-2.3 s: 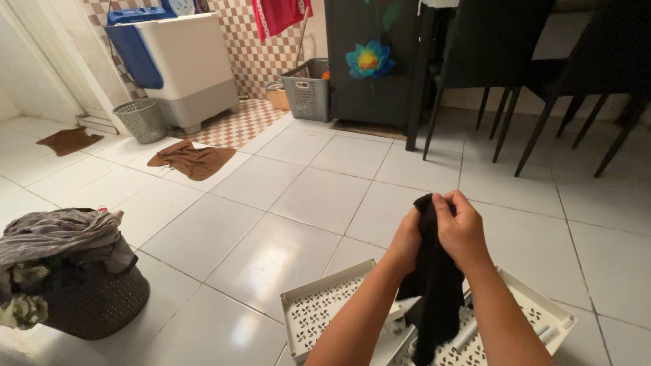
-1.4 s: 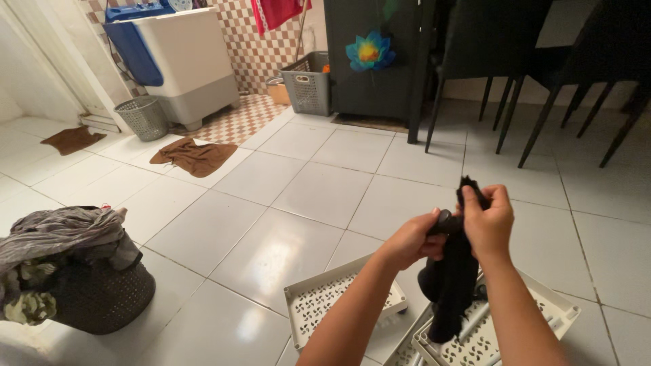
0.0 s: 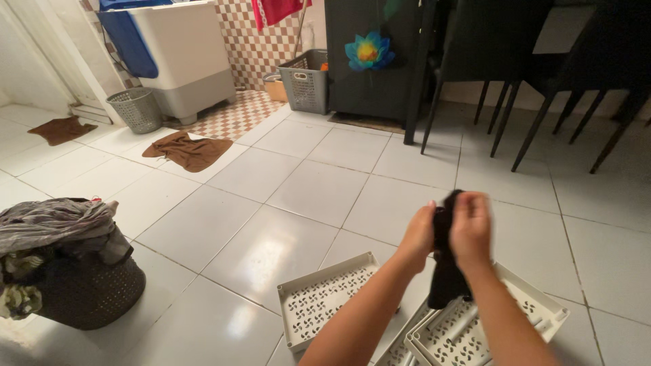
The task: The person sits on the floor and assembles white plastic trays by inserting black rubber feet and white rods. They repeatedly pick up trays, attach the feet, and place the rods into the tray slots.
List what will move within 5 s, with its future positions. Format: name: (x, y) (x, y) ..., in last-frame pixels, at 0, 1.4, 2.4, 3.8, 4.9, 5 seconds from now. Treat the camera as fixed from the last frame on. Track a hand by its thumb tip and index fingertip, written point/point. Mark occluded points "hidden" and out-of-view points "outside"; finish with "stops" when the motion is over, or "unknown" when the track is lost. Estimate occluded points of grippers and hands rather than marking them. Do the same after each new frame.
black cloth: (446, 259) (449, 279) (435, 295) (445, 283) (456, 357) (456, 357)
black caster wheel: (439, 219) hidden (440, 234) hidden (425, 265) (429, 270)
left hand: (429, 205)/(443, 216) (442, 214)/(448, 229) (442, 219)/(446, 238) (456, 233)/(461, 249) (433, 280)/(418, 255) (422, 287)/(415, 268)
right hand: (464, 192)/(457, 198) (457, 200)/(460, 206) (459, 220)/(463, 226) (464, 211)/(467, 225) (424, 252)/(416, 250) (427, 257)/(420, 262)

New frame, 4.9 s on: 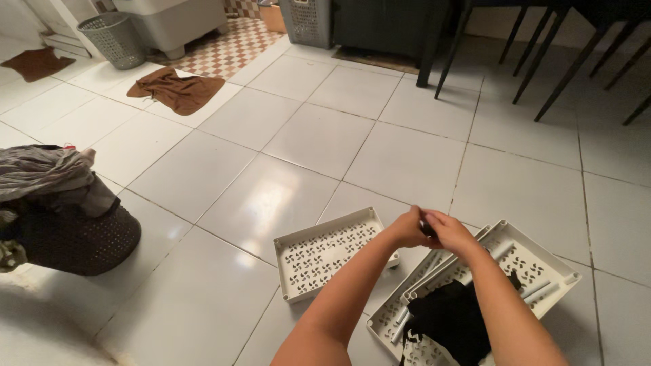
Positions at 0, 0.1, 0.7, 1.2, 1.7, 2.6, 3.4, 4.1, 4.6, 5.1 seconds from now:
white perforated plastic tray: (332, 254) (332, 254) (337, 251) (365, 205) (393, 192) (393, 183) (413, 175) (425, 158) (381, 194) (342, 232)
black caster wheel: (427, 229) (431, 234) (440, 224) (443, 218) (423, 235) (429, 241) (449, 251) (449, 260) (393, 263) (356, 287)
left hand: (435, 244)/(420, 216) (421, 251)/(415, 229) (325, 283)/(322, 279) (351, 211)/(346, 220) (362, 185)/(372, 193) (370, 184)/(381, 190) (390, 181)/(405, 188) (407, 180)/(420, 191) (380, 206)/(374, 210) (361, 245)/(357, 239)
right hand: (428, 215)/(419, 212) (431, 220)/(423, 224) (439, 214)/(439, 216) (435, 221)/(435, 210) (420, 238)/(414, 231) (424, 217)/(423, 245) (456, 189)/(422, 194) (470, 201)/(461, 176) (520, 196)/(509, 204) (494, 251)/(503, 255)

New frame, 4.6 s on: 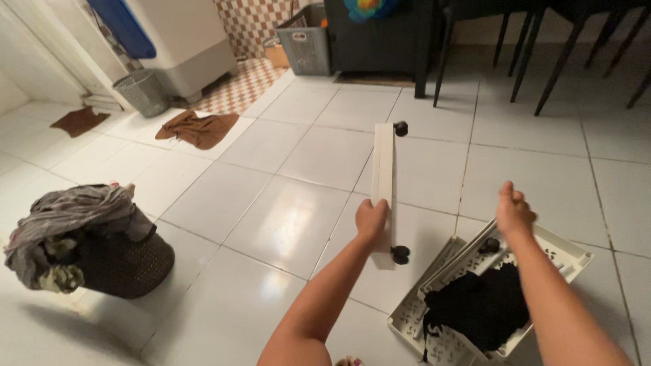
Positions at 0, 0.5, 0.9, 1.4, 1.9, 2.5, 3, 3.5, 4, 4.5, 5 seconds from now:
black cloth: (478, 305) (478, 305) (478, 305) (478, 305) (478, 305) (478, 305) (451, 298) (464, 296) (460, 211) (474, 209) (437, 244)
white perforated plastic tray: (384, 193) (356, 237) (359, 236) (368, 231) (359, 242) stops
black caster wheel: (401, 254) (373, 286) hidden hidden hidden hidden hidden hidden hidden hidden hidden
black caster wheel: (490, 246) (490, 246) (490, 246) (479, 241) (482, 228) (443, 195) (425, 164) (433, 163) (428, 159) (420, 164) (450, 164)
left hand: (383, 203)/(379, 209) (374, 246)/(369, 241) (378, 251)/(378, 249) (392, 252)/(382, 252) (384, 221)/(378, 221) (440, 185)/(439, 184) (414, 151)/(425, 148) (423, 152)/(437, 146) (424, 144)/(436, 142) (407, 142)/(426, 149) (435, 147)/(453, 159)
right hand: (506, 181)/(501, 192) (497, 238)/(508, 242) (498, 258)/(499, 256) (474, 246)/(481, 225) (475, 231)/(483, 216) (452, 202)/(452, 195) (457, 309)/(447, 287) (457, 289)/(460, 291) (474, 173)/(473, 164) (497, 149)/(505, 169) (434, 170)/(449, 166)

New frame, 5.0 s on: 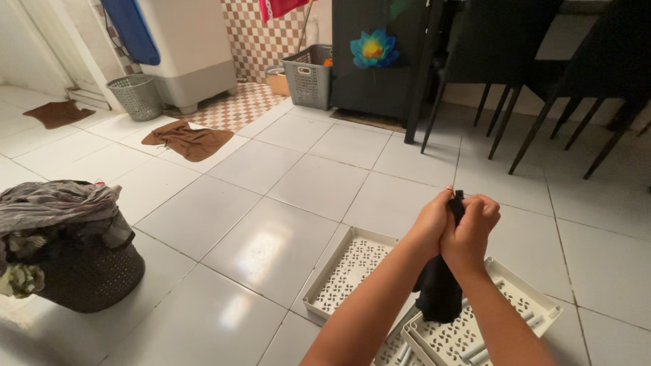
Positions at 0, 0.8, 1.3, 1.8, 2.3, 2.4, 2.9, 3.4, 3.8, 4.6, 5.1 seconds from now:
black cloth: (439, 280) (466, 239) (459, 270) (457, 266) (440, 281) (445, 287) (445, 274) (460, 272) (449, 273) (467, 264) (427, 282)
black caster wheel: (456, 204) (456, 211) (456, 215) (449, 211) (443, 207) (433, 205) (451, 216) (472, 228) (457, 225) (431, 219) (438, 213)
left hand: (445, 187)/(460, 200) (449, 184)/(464, 211) (450, 182)/(464, 220) (462, 191)/(470, 201) (432, 182)/(441, 195) (422, 179)/(431, 191) (464, 201)/(480, 214) (473, 200)/(475, 223) (461, 210)/(468, 221) (435, 205)/(447, 195) (433, 205)/(446, 205)
right hand: (449, 208)/(464, 206) (501, 193)/(504, 198) (521, 186)/(524, 200) (488, 192)/(496, 194) (439, 233)/(446, 224) (434, 235)/(441, 224) (477, 209)/(483, 206) (528, 201)/(531, 205) (466, 208)/(476, 209) (509, 217)/(513, 223) (436, 222)/(447, 212)

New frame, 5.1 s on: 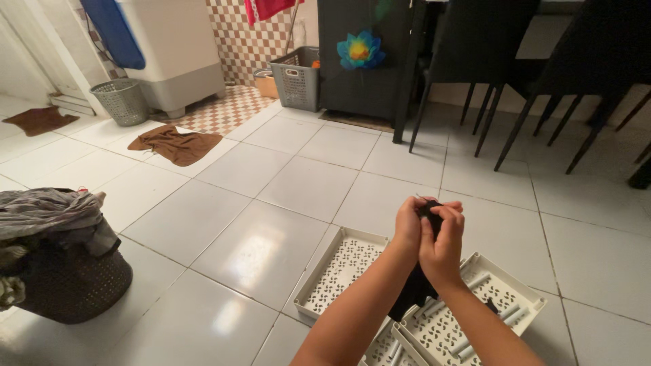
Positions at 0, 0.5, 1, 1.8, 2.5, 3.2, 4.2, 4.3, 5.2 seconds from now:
black cloth: (417, 280) (412, 294) (431, 270) (447, 283) (438, 286) (446, 337) stops
black caster wheel: (427, 210) (413, 208) (431, 217) (460, 231) (436, 248) (416, 261) (414, 261) (411, 258) (416, 254)
left hand: (423, 202)/(434, 202) (403, 191)/(412, 193) (433, 196)/(455, 203) (467, 237)/(450, 244) (460, 236)/(449, 250) (414, 249)/(402, 262) (360, 312)/(358, 310) (353, 316)/(349, 315) (371, 304)/(352, 301)
right hand: (425, 219)/(436, 210) (418, 228)/(425, 219) (447, 212)/(464, 199) (497, 214)/(482, 227) (480, 210)/(474, 220) (421, 271)/(423, 241) (422, 264)/(415, 253) stops

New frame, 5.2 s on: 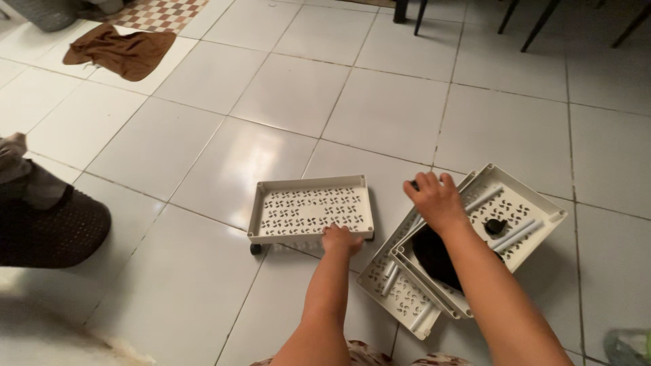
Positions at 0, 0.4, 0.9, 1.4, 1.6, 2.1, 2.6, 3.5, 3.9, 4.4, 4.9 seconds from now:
white perforated plastic tray: (310, 210) (304, 224) (294, 211) (306, 197) (339, 203) (357, 222) (351, 237) (351, 278) (360, 284) (355, 250) (339, 204)
black caster wheel: (255, 248) (243, 242) (236, 223) (294, 247) (334, 257) (349, 264) (335, 275) (316, 299) (321, 285) (325, 268) hidden
black caster wheel: (414, 186) (414, 187) (435, 187) (443, 168) (416, 180) (423, 183) (425, 175) (430, 212) (453, 228) (432, 221) (392, 217)
left hand: (362, 237)/(343, 233) (367, 238)/(344, 243) (350, 215)/(348, 211) (298, 160)/(297, 157) (316, 146)/(319, 143) (344, 145)/(348, 144) (361, 152)/(360, 153) (394, 167)/(379, 169) (418, 175)/(405, 176) (399, 177)/(393, 169) (362, 195)/(363, 191)
right hand: (420, 192)/(411, 184) (425, 192)/(421, 182) (436, 197)/(445, 183) (428, 174)/(434, 165) (421, 178)/(412, 179) (442, 165)/(426, 191) (448, 153)/(426, 183) (453, 167)/(435, 152) (485, 176)/(449, 159) (465, 164)/(434, 160) (476, 170)/(457, 186)

